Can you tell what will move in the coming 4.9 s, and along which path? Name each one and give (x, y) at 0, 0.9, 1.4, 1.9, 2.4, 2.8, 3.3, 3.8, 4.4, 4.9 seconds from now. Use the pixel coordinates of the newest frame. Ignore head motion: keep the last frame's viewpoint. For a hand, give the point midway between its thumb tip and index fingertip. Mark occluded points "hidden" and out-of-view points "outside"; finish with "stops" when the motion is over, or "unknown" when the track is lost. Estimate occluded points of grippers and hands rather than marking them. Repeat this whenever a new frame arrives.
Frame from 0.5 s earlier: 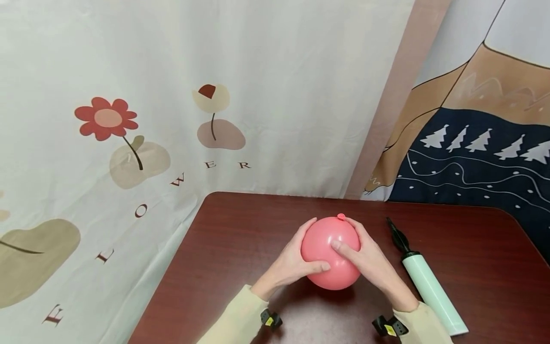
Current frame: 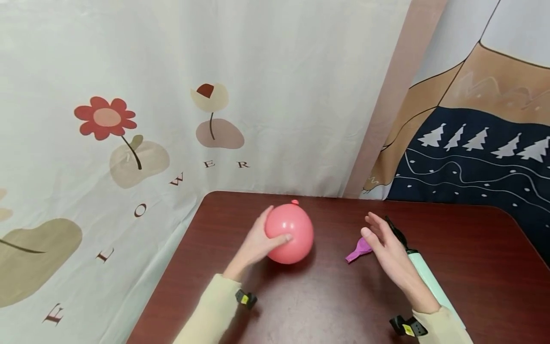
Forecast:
inflated coral-pink balloon: (290, 233) (254, 212) (254, 197) stops
purple balloon: (362, 248) (362, 248) (362, 248) (362, 248) (362, 248) (362, 248) (366, 246) (368, 248) (350, 232) (315, 213)
mint-green hand pump with black nozzle: (427, 278) (427, 278) (427, 278) (427, 278) (427, 278) (427, 278) (427, 278) (425, 280) (427, 271) (408, 267)
left hand: (274, 220) (236, 201) (237, 200) (235, 201) (297, 226) (338, 247) (353, 257) (352, 257) (345, 241) (314, 213)
right hand: (359, 221) (367, 225) (370, 226) (378, 228) (402, 244) (419, 254) (416, 265) (414, 277) (416, 268) (398, 264)

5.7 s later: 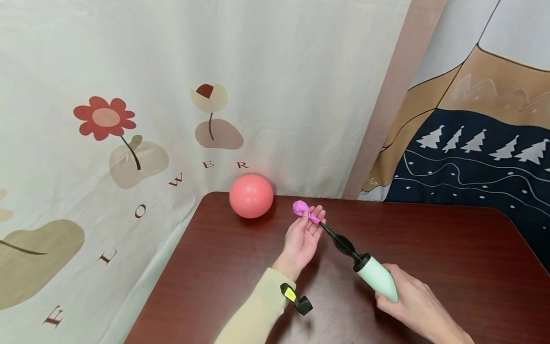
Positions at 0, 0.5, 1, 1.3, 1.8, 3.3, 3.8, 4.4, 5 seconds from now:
purple balloon: (302, 209) (311, 212) (307, 216) (305, 217) (307, 221) (307, 216) (305, 215) (300, 218) (302, 213)
mint-green hand pump with black nozzle: (372, 272) (367, 269) (362, 267) (360, 265) (355, 269) (356, 263) (357, 261) (353, 270) (353, 268)
left hand: (304, 209) (315, 215) (317, 219) (312, 217) (317, 223) (319, 227) (311, 219) (316, 230) (310, 218)
right hand: (372, 283) (365, 279) (360, 276) (359, 273) (349, 277) (353, 272) (355, 270) (346, 275) (346, 273)

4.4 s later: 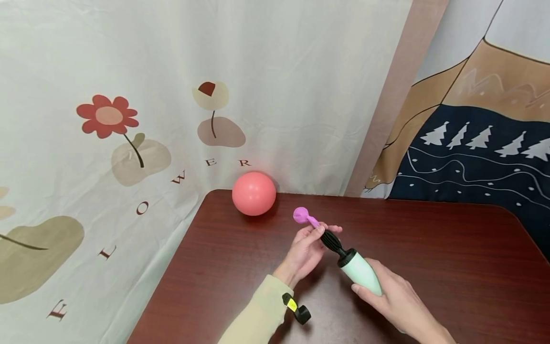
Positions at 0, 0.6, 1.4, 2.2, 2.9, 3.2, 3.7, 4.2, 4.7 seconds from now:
purple balloon: (302, 216) (305, 211) (291, 203) (267, 196) (262, 190) (266, 193) (281, 194) (262, 193) (277, 194)
mint-green hand pump with black nozzle: (356, 268) (355, 266) (346, 263) (340, 268) (329, 255) (340, 266) (330, 250) (340, 269) (328, 252)
left hand: (319, 228) (313, 216) (296, 211) (274, 203) (268, 195) (275, 199) (286, 198) (270, 197) (283, 201)
right hand: (349, 273) (348, 271) (348, 279) (344, 286) (336, 275) (345, 287) (336, 272) (345, 290) (332, 274)

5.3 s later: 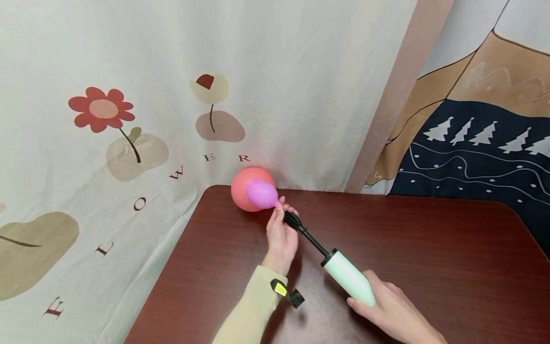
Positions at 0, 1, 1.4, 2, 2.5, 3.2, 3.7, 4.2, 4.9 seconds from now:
purple balloon: (262, 194) (254, 192) (272, 201) (247, 188) (262, 194) (262, 194) (241, 193) (269, 199) (244, 188)
mint-green hand pump with black nozzle: (340, 269) (343, 272) (329, 258) (343, 271) (335, 265) (328, 260) (345, 281) (329, 259) (339, 274)
left hand: (272, 199) (267, 198) (285, 208) (261, 197) (275, 203) (274, 203) (258, 200) (283, 209) (258, 197)
right hand: (345, 290) (348, 296) (332, 277) (351, 295) (339, 286) (333, 281) (351, 304) (331, 280) (347, 299)

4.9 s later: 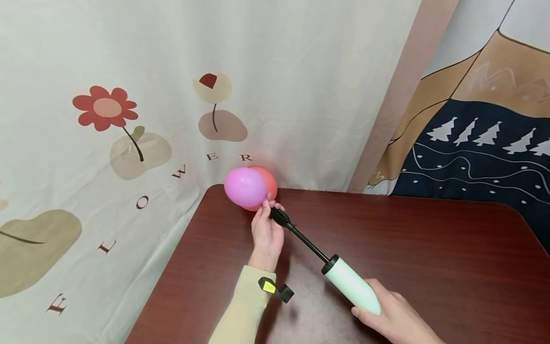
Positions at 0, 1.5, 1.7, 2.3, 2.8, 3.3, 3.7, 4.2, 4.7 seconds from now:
purple balloon: (246, 187) (240, 188) (252, 190) (271, 189) (244, 181) (280, 180) (294, 181) (276, 173) (271, 171)
mint-green hand pump with black nozzle: (341, 274) (344, 276) (339, 271) (327, 255) (344, 279) (334, 263) (330, 252) (336, 259) (347, 277)
left hand: (260, 197) (258, 195) (270, 198) (283, 202) (261, 192) (283, 203) (294, 204) (281, 197) (274, 193)
right hand: (349, 299) (350, 298) (344, 292) (330, 275) (349, 300) (336, 283) (330, 271) (339, 280) (351, 301)

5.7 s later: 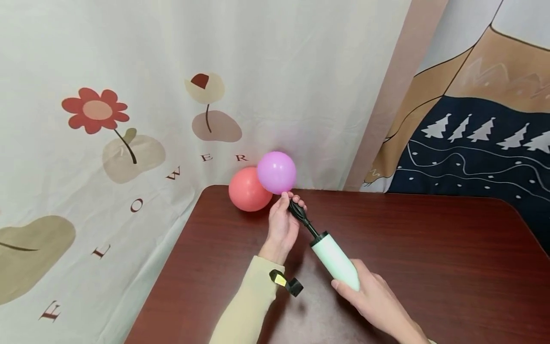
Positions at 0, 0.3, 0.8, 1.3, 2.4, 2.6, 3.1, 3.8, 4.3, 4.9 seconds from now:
purple balloon: (277, 173) (256, 169) (285, 177) (278, 177) (279, 181) (275, 182) (253, 179) (279, 180) (267, 176) (262, 172)
mint-green hand pump with black nozzle: (329, 252) (339, 272) (329, 254) (327, 254) (328, 254) (324, 252) (336, 271) (324, 254) (328, 259) (335, 275)
left hand: (281, 193) (261, 189) (287, 203) (282, 201) (282, 206) (282, 207) (261, 201) (282, 207) (276, 201) (264, 200)
right hand: (331, 273) (343, 295) (328, 275) (328, 275) (328, 274) (325, 271) (342, 292) (323, 274) (331, 278) (339, 297)

